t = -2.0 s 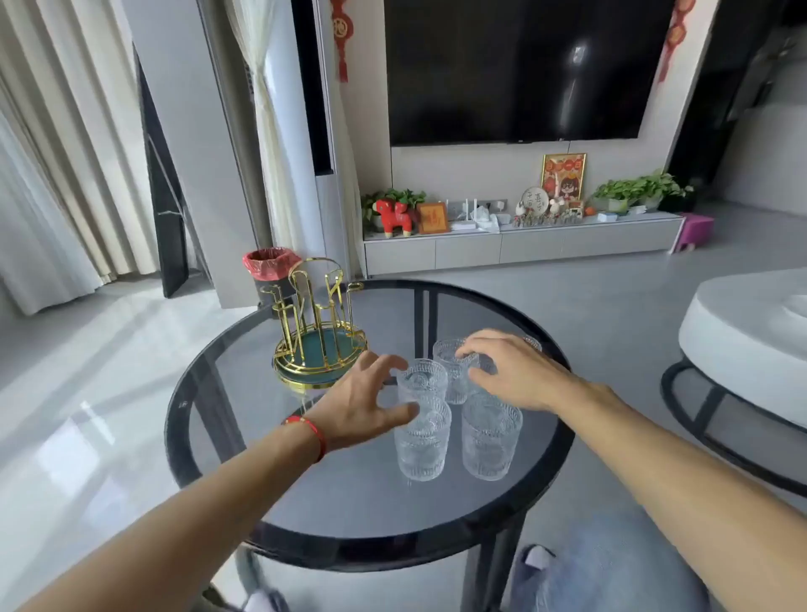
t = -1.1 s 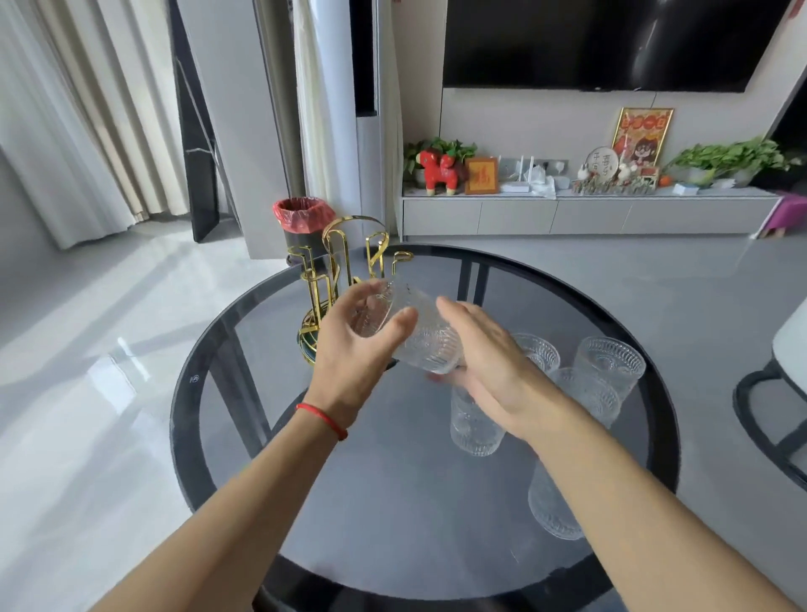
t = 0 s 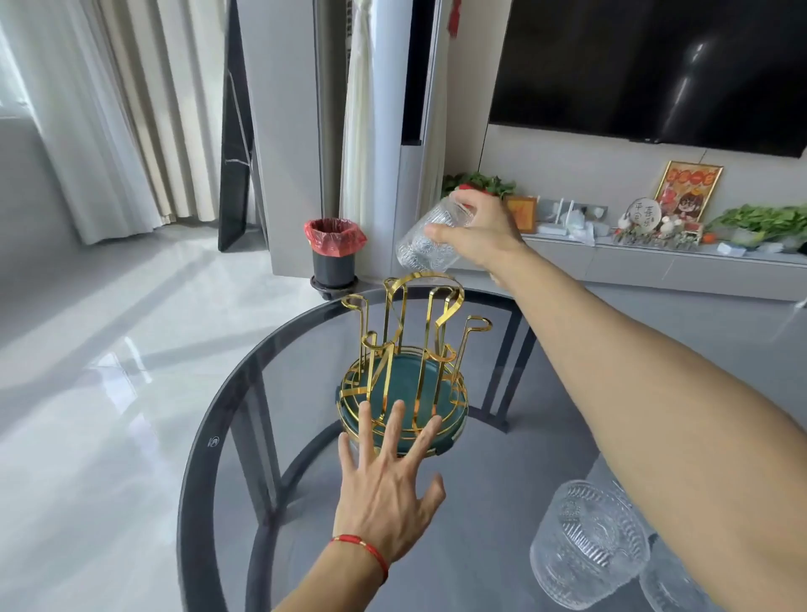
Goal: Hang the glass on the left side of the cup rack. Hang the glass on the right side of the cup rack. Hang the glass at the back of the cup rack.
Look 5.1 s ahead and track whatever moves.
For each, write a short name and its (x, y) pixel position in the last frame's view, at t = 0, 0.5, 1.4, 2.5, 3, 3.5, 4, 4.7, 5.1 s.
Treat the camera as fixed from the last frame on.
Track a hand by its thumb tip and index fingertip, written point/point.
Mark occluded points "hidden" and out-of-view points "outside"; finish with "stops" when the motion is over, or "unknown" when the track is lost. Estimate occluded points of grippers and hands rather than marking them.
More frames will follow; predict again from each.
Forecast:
clear ribbed glass: (432, 236) (393, 302) (393, 310) stops
clear ribbed glass: (588, 543) (588, 543) (588, 543) (496, 473) (539, 407) (515, 276) (457, 286) (438, 315) (444, 313)
left hand: (444, 472)/(435, 410) (443, 474)/(436, 415) (442, 475)/(434, 413) (517, 498)/(464, 434) (442, 466)/(437, 429) (427, 476)/(418, 438) (423, 474)/(418, 436) (418, 477)/(415, 439) (415, 476)/(410, 436)
right hand: (425, 229)/(452, 191) (388, 299)/(382, 268) (476, 308)/(465, 307) (552, 475)/(530, 454) (546, 386)/(571, 357) (526, 249)/(544, 225) (460, 271)/(466, 238) (459, 326)/(421, 286) (539, 349)/(522, 300)

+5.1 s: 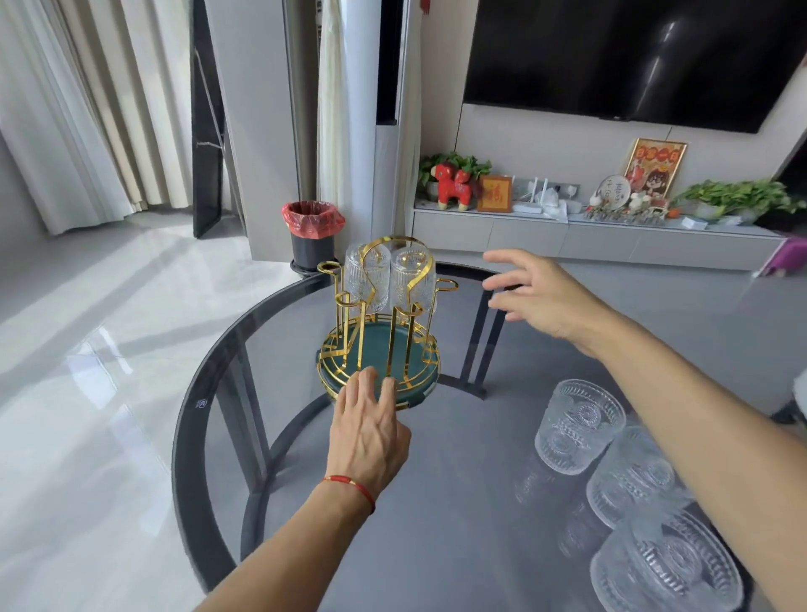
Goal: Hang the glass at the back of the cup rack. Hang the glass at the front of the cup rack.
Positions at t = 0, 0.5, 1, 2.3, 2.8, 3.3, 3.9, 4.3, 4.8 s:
clear ribbed glass: (664, 565) (664, 565) (548, 458) (362, 212) (321, 261) (327, 295) stops
clear ribbed glass: (634, 477) (634, 477) (634, 477) (634, 477) (634, 477) (634, 477) (634, 477) (634, 477) (649, 497)
left hand: (392, 422)/(387, 389) outside/(626, 501) (578, 485)/(512, 404) (388, 426)/(389, 382) (382, 423)/(388, 382) (380, 423)/(389, 383) (371, 410)/(380, 395) (484, 452)/(505, 425) (539, 503)/(543, 461)
right hand: (498, 301)/(483, 258) (691, 443)/(674, 412) (617, 455)/(597, 432) (367, 187)/(391, 161) (310, 239)/(335, 213) (325, 280)/(337, 270) (411, 358)/(397, 337) (624, 457)/(669, 416) (614, 500)/(673, 463)

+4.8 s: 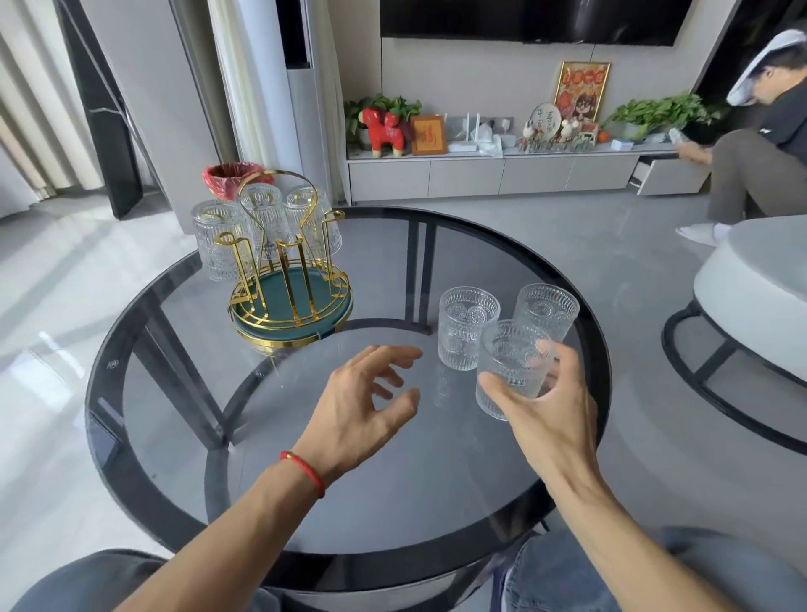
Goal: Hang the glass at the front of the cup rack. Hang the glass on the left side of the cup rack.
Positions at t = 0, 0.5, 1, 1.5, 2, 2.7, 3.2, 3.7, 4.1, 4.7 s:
clear ribbed glass: (512, 368) (349, 355) (351, 280) (348, 204) (331, 241) stops
clear ribbed glass: (467, 327) (467, 327) (467, 327) (467, 327) (467, 327) (467, 327) (476, 318) (421, 343) (386, 334) (340, 291)
left hand: (415, 387)/(420, 353) (359, 350)/(333, 306) (304, 345)/(290, 315) (317, 362)/(300, 314) (317, 360)/(301, 315) (371, 368)/(358, 322) (486, 338)/(443, 277) (446, 342)/(403, 306) (374, 343)/(358, 315) (291, 365)/(282, 317)
right hand: (481, 375)/(534, 339) (359, 365)/(379, 319) (361, 268)/(382, 232) (344, 186)/(363, 151) (313, 227)/(325, 197) (398, 293)/(393, 261) (486, 307)/(474, 281) (464, 318)/(452, 295) (414, 313)/(389, 331) (349, 277)/(367, 253)

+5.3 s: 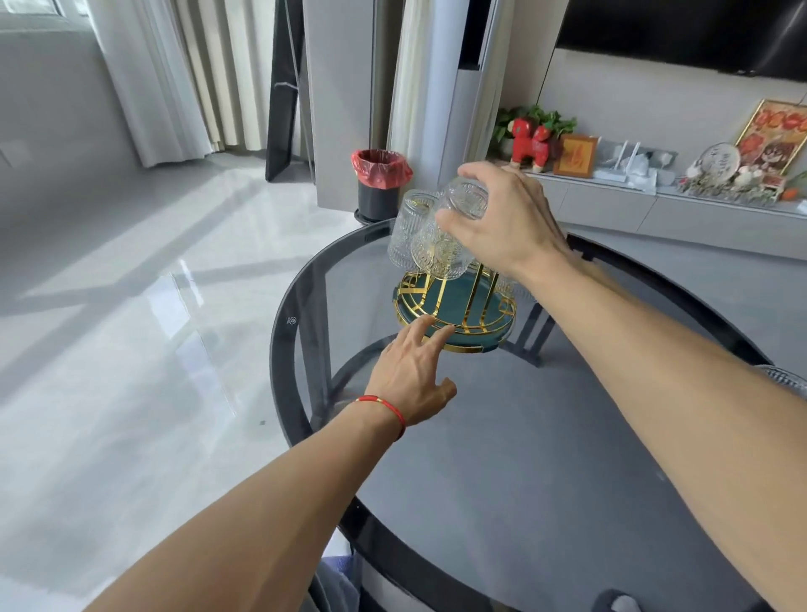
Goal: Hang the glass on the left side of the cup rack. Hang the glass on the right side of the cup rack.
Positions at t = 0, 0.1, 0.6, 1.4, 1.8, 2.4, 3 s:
clear ribbed glass: (449, 230) (446, 241) (436, 266) stops
clear ribbed glass: (784, 381) (784, 381) (784, 381) (784, 381) (751, 406) (596, 363) (542, 240)
left hand: (449, 381)/(449, 323) (449, 380)/(450, 323) (447, 381)/(450, 325) (587, 415)/(590, 365) (607, 432)/(605, 386) (595, 365)/(556, 332) (475, 385)/(468, 333)
right hand: (438, 210)/(461, 167) (434, 218)/(455, 179) (420, 241)/(445, 214) (725, 401)/(744, 362) (720, 398)/(778, 387) (626, 369)/(592, 355) (537, 231)/(561, 179)

